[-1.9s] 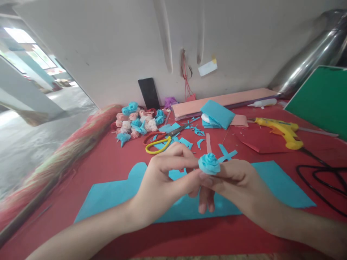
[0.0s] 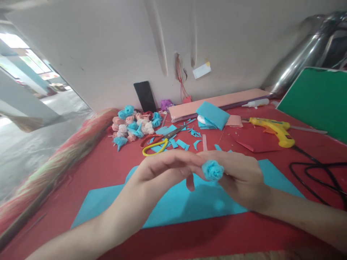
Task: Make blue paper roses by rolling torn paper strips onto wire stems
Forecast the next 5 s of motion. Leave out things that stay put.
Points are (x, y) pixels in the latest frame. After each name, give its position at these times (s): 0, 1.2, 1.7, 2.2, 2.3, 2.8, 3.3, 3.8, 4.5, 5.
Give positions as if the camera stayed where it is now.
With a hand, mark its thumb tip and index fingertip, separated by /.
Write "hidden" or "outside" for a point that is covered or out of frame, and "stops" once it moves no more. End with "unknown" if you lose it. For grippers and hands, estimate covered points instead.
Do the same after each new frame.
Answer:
blue paper rose on wire stem: (213, 170) (210, 167) (208, 168) (208, 167) (208, 167) (209, 166) (208, 165) (205, 158) (186, 163) (186, 165)
left hand: (193, 167)/(210, 170) (189, 167)/(204, 174) (201, 171)/(205, 177) (193, 162)/(204, 170) (190, 160)/(204, 168) (192, 162)/(205, 164) (183, 157)/(194, 161) (162, 138)/(173, 144) (162, 175)/(171, 171) (163, 176)/(171, 170)
right hand: (206, 169)/(189, 173) (204, 165)/(204, 186) (202, 167)/(214, 189) (200, 167)/(198, 186) (201, 166)/(197, 184) (202, 166)/(197, 183) (199, 164)/(196, 183) (193, 166)/(190, 178) (185, 174)/(187, 185) (186, 176)/(186, 186)

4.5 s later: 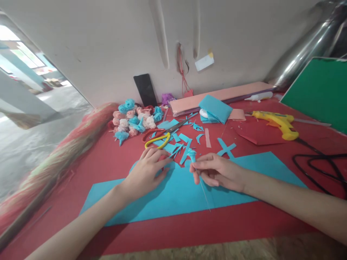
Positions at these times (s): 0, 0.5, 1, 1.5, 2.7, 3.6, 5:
blue paper rose on wire stem: (191, 155) (192, 156) (192, 155) (193, 155) (192, 155) (192, 158) (222, 172)
blue paper petal piece: hidden hidden hidden hidden (170, 161) (160, 163) (197, 153)
left hand: (166, 167)/(175, 163) (167, 168)/(175, 162) (169, 167)/(175, 167) (170, 165)/(175, 163) (167, 156)/(166, 159) (166, 162)/(167, 164) (198, 158)/(211, 171)
right hand: (191, 165)/(193, 175) (193, 167)/(192, 176) (193, 166)/(193, 175) (192, 166)/(192, 175) (192, 166)/(193, 176) (191, 167)/(193, 178) (217, 173)/(205, 187)

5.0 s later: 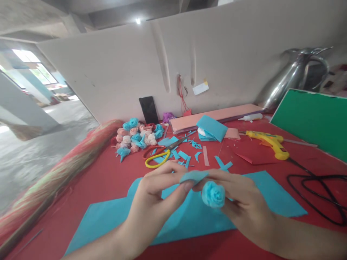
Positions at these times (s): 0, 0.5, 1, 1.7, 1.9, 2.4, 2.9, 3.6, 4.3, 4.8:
blue paper rose on wire stem: (213, 194) (208, 198) (205, 197) (208, 200) (207, 204) (204, 198) (201, 189) (197, 182) (197, 174) (195, 180)
blue paper petal piece: (194, 177) (203, 182) (204, 182) (202, 186) (202, 189) (203, 183) (200, 176) (197, 172) (196, 183) (199, 188)
left hand: (195, 181)/(205, 193) (202, 193)/(217, 210) (205, 199)/(219, 207) (202, 206)/(216, 215) (203, 203)/(215, 218) unknown
right hand: (209, 195)/(200, 207) (207, 194)/(209, 209) (209, 199)/(205, 212) (205, 201)/(206, 219) (207, 203)/(209, 223) (199, 195)/(192, 192) (198, 189)/(206, 207) (195, 189)/(198, 203) (195, 188)/(201, 204) (196, 195)/(201, 209)

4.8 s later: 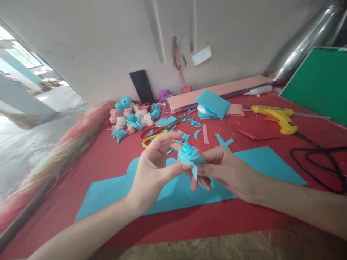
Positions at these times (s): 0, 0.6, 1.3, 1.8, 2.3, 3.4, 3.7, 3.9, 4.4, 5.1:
blue paper rose on wire stem: (189, 153) (185, 155) (184, 161) (179, 176) (181, 187) (180, 174) (188, 160) (188, 154) (179, 194) (177, 199)
blue paper petal piece: (192, 162) (191, 164) (193, 164) (192, 175) hidden hidden hidden hidden hidden hidden
left hand: (193, 165)/(183, 137) (193, 160)/(183, 141) (189, 167)/(186, 141) (188, 184)/(202, 154) (184, 192)/(229, 178) (190, 179)/(207, 157) (181, 153)/(195, 144) (172, 136)/(194, 147) (185, 177)/(184, 189) (186, 186)/(176, 194)
right hand: (188, 170)/(194, 184) (186, 173)/(189, 181) (190, 171)/(196, 190) (200, 183)/(198, 200) (205, 189)/(202, 206) (202, 178)/(201, 196) (200, 167)/(203, 183) (204, 163)/(203, 178) (197, 174)/(191, 189) (195, 177)/(187, 189)

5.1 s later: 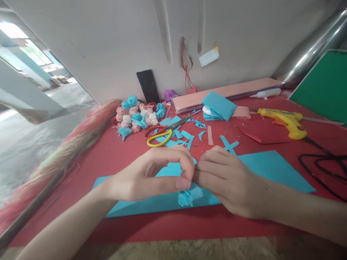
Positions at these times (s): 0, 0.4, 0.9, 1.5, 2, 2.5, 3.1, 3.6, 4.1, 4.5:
blue paper rose on wire stem: (186, 197) (204, 169) (199, 146) (197, 149) (199, 153) (201, 149) (196, 160) (199, 162) (201, 168) (202, 169)
left hand: (197, 185)/(187, 191) (188, 158)/(193, 173) (190, 151)/(192, 165) (193, 152)/(193, 160) (195, 156)/(194, 168) (195, 158)/(192, 170) (193, 168)/(196, 174) (194, 174)/(205, 185) (194, 169)/(200, 159) (195, 173)/(203, 161)
right hand: (204, 176)/(194, 188) (200, 166)/(202, 186) (196, 158)/(196, 174) (194, 160)/(191, 178) (194, 163)/(193, 184) (196, 161)/(199, 183) (188, 173)/(189, 206) (193, 173)/(192, 200) (198, 181)/(197, 210) (198, 184)/(198, 211)

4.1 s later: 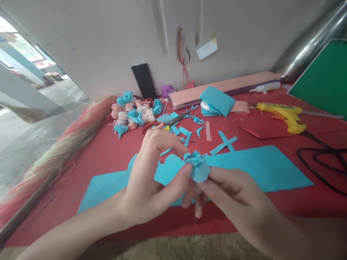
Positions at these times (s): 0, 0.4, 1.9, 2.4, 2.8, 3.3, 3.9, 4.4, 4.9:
blue paper rose on wire stem: (196, 165) (197, 166) (193, 164) (193, 164) (193, 164) (186, 178) (187, 194) (188, 199) (187, 200)
left hand: (188, 166)/(194, 156) (190, 171)/(197, 158) (179, 166)/(180, 168) (182, 160)/(181, 168) (180, 163)/(182, 169) (182, 156)/(184, 171) (181, 188)/(186, 197) (180, 193)/(185, 197) (187, 183)/(183, 192)
right hand: (194, 179)/(192, 209) (193, 182)/(193, 210) (194, 182)/(194, 206) (194, 181)/(194, 202) (197, 178)/(200, 203) (197, 163)/(192, 173) (202, 170)/(196, 181) (201, 173)/(198, 185) (201, 177)/(203, 193)

